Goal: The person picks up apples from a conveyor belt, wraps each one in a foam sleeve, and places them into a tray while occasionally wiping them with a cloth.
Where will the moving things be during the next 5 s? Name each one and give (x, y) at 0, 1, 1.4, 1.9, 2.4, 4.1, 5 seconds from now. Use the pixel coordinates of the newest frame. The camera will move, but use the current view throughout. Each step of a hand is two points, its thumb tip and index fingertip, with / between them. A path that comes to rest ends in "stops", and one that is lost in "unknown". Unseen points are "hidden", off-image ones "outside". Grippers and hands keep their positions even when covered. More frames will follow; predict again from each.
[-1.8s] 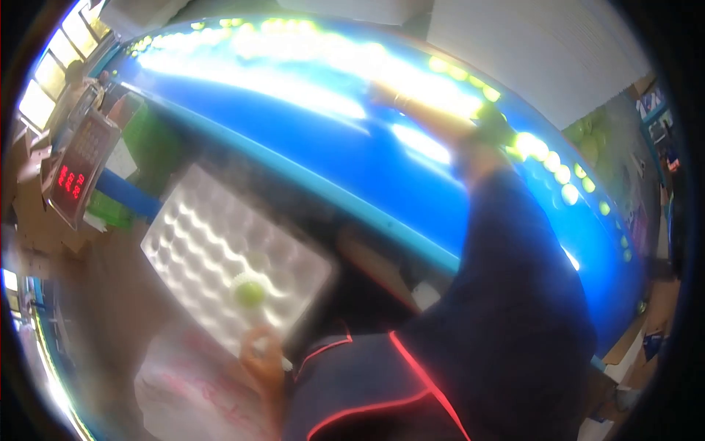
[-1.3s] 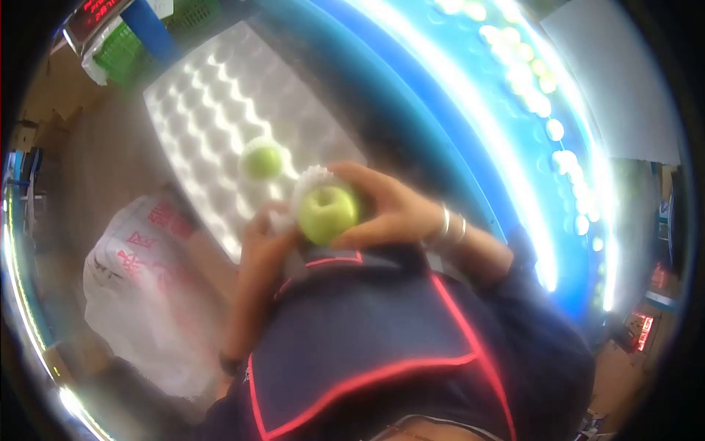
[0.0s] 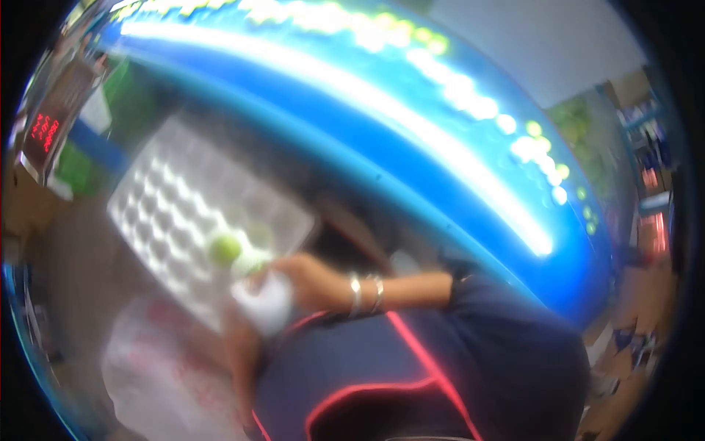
green apple: hidden hidden hidden (290, 297) (185, 219) (170, 222) (170, 222)
white foam sleeve: (266, 302) (435, 82) (380, 138) (263, 271) (174, 206) (164, 214) (164, 214)
white foam sleeve: hidden hidden hidden hidden (256, 354) (419, 69) (284, 219)
left hand: (251, 300)/(245, 287) (277, 282)/(269, 273) (260, 292)/(262, 287) (256, 301)/(247, 287) (263, 367)/(239, 323) (287, 231)/(279, 217) (290, 258)/(278, 242)
right hand: (265, 296)/(254, 284) (426, 89)/(429, 82) (452, 126)/(458, 115) (289, 317)/(255, 275) (184, 244)/(157, 222) (388, 74)/(394, 70) (361, 198)/(290, 229)

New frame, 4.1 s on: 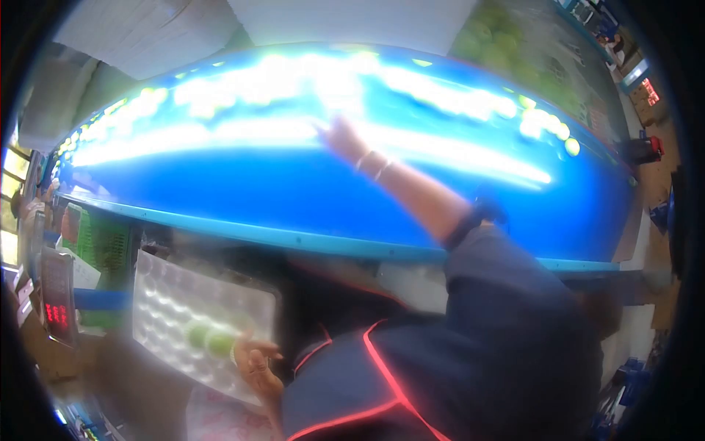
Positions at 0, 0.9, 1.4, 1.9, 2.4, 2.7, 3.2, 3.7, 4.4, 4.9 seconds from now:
green apple: hidden (261, 353) (203, 376) (159, 316) (165, 316) stops
white foam sleeve: (336, 101) (241, 357) (191, 368) (153, 315) (159, 311) stops
bunch of white foam sleeves: hidden hidden hidden hidden hidden hidden hidden outside (193, 422) (169, 390)
left hand: (251, 352)/(249, 330) (267, 362)/(258, 346) (210, 398)/(205, 402) outside outside outside outside outside (205, 428)/(199, 420) (191, 384)/(186, 376)
right hand: (302, 131)/(309, 119) (265, 354)/(244, 362) (210, 388)/(180, 380) (162, 324)/(146, 327) (156, 307)/(149, 303) (188, 297)/(185, 295) (194, 305)/(190, 301) (193, 310)/(190, 307) (212, 429)/(183, 430) (183, 344)/(178, 332)

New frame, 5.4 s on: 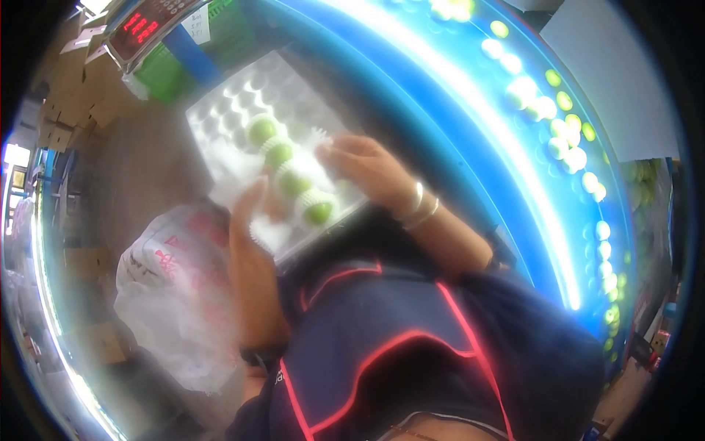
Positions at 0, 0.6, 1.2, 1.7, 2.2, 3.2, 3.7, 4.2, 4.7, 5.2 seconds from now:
green apple: hidden hidden hidden hidden (486, 59) (306, 118) (286, 117) stops
bunch of white foam sleeves: (237, 182) (250, 188) (282, 185) (283, 197) (263, 206) (262, 215) (260, 210) (290, 184) (288, 182) (296, 182)
white foam sleeve: (316, 149) (297, 199) (347, 156) (521, 58) (486, 52) (296, 108) (284, 110) stops
white foam sleeve: hidden hidden hidden hidden hidden hidden hidden (315, 187) (309, 176) (471, 36)
left hand: (257, 187)/(273, 181) (275, 193)/(250, 180) (281, 180)/(293, 176) (306, 197)/(312, 189) (278, 191)/(282, 184) (278, 205)/(281, 199) (274, 198)/(269, 189) (308, 184)/(307, 180) (299, 175)/(285, 169) (321, 173)/(311, 165)
right hand: (321, 165)/(314, 157) (320, 184)/(312, 166) (359, 136)/(349, 137) (508, 60)/(513, 47) (472, 63)/(474, 57) (305, 131)/(289, 106) (299, 195)/(280, 179) (319, 168)/(307, 173) (333, 166)/(327, 156) (452, 32)/(451, 29)

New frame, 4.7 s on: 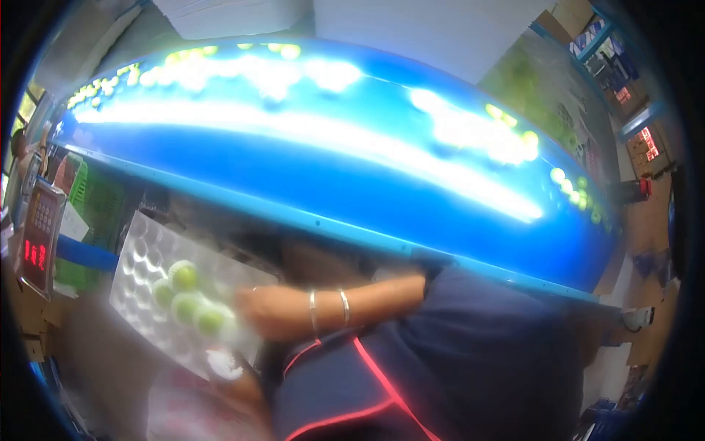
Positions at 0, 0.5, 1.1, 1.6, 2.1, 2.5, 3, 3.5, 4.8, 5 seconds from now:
green apple: hidden hidden (309, 125) (244, 325) (196, 285) (189, 286) (186, 281) stops
bunch of white foam sleeves: (224, 363) (231, 362) (220, 373) (221, 362) (205, 377) (201, 382) (199, 381) (208, 353) (231, 358) (236, 358)
white foam sleeve: (240, 329) (349, 70) (304, 116) (227, 319) (187, 278) (184, 274) stops
white foam sleeve: hidden hidden hidden hidden hidden hidden (242, 345) (248, 330) (340, 103) (334, 108)
left hand: (230, 350)/(212, 348) (250, 338)/(236, 333) (237, 352)/(227, 350) (233, 351)/(219, 344) (215, 363)/(205, 362) (209, 367)/(202, 366) (214, 368)/(206, 364) (229, 343)/(227, 329) (238, 339)/(236, 337) (242, 339)/(235, 340)
right hand: (258, 333)/(246, 325) (326, 79)/(323, 75) (301, 133)/(295, 134) (245, 350)/(212, 322) (198, 302)/(173, 295) (202, 299)/(180, 283) (217, 344)/(209, 337) (231, 325)/(226, 322) (335, 123)/(339, 113) (330, 131)/(331, 116)

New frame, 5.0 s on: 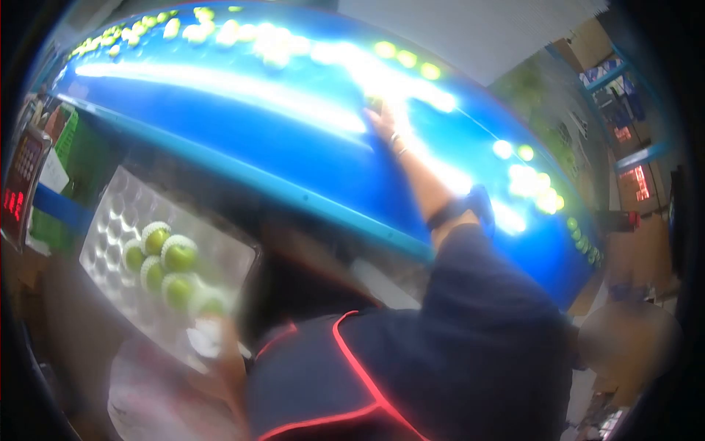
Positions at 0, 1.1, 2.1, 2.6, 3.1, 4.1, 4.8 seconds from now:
green apple: (376, 105) (193, 253) (181, 239) stops
green apple: hidden hidden hidden hidden hidden (194, 292) (153, 275)
bunch of white foam sleeves: (206, 337) (169, 331) (161, 311) (186, 301) (171, 301) (159, 324) (151, 338)
white foam sleeve: (376, 92) (192, 243) (179, 227) stops
white foam sleeve: hidden hidden (202, 306) (205, 289) (297, 70) (176, 286) (145, 273)
left hand: (218, 318)/(209, 317) (185, 319)/(183, 310) (177, 307)/(168, 301) (191, 287)/(176, 290) (184, 277)/(179, 282) (169, 312)/(166, 300) (138, 339)/(148, 314)
right hand: (366, 114)/(371, 98) (198, 261)/(178, 240) (170, 268)/(170, 272) (210, 275)/(193, 261) (263, 96)/(274, 84) (165, 306)/(148, 286) (141, 293)/(123, 286)

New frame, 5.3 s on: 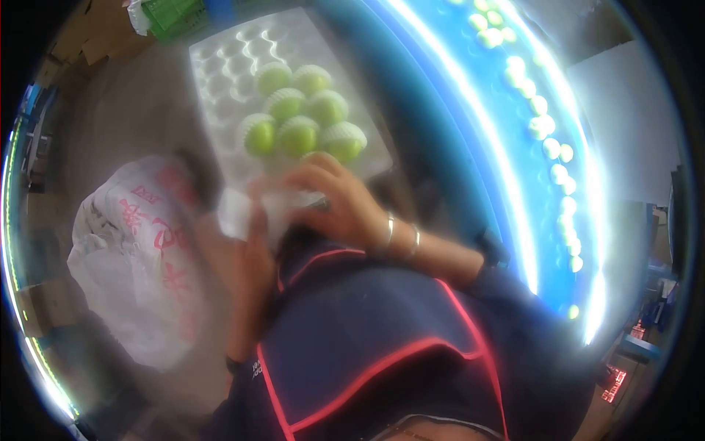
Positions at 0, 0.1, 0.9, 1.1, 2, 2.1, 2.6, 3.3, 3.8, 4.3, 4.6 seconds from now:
green apple: hidden hidden hidden hidden (481, 131) (409, 171) (265, 152) (267, 145) stops
bunch of white foam sleeves: (237, 213) (243, 208) (253, 181) (287, 176) (307, 182) (323, 183) (226, 205) (299, 195) (320, 157) (498, 66) hidden
white foam sleeve: (284, 205) (282, 206) (295, 162) (302, 182) (479, 117) (398, 147) (256, 147) (265, 138) stops
left hand: (253, 203)/(266, 178) (261, 198)/(268, 171) (279, 171)/(263, 160) (296, 169)/(293, 163) (329, 173)/(331, 173) (338, 180)/(342, 175) (245, 199)/(243, 194) (297, 174)/(299, 159) (297, 158)/(282, 157) (324, 157)/(319, 149) (312, 170)/(318, 168)
right hand: (293, 201)/(288, 187) (295, 203)/(287, 190) (363, 167)/(361, 152) (395, 190)/(380, 177) (488, 132)/(484, 113) (426, 172)/(414, 138) (261, 165)/(247, 130) (302, 184)/(293, 176) (346, 172)/(344, 149) (487, 77)/(489, 63) (531, 122)/(534, 112)

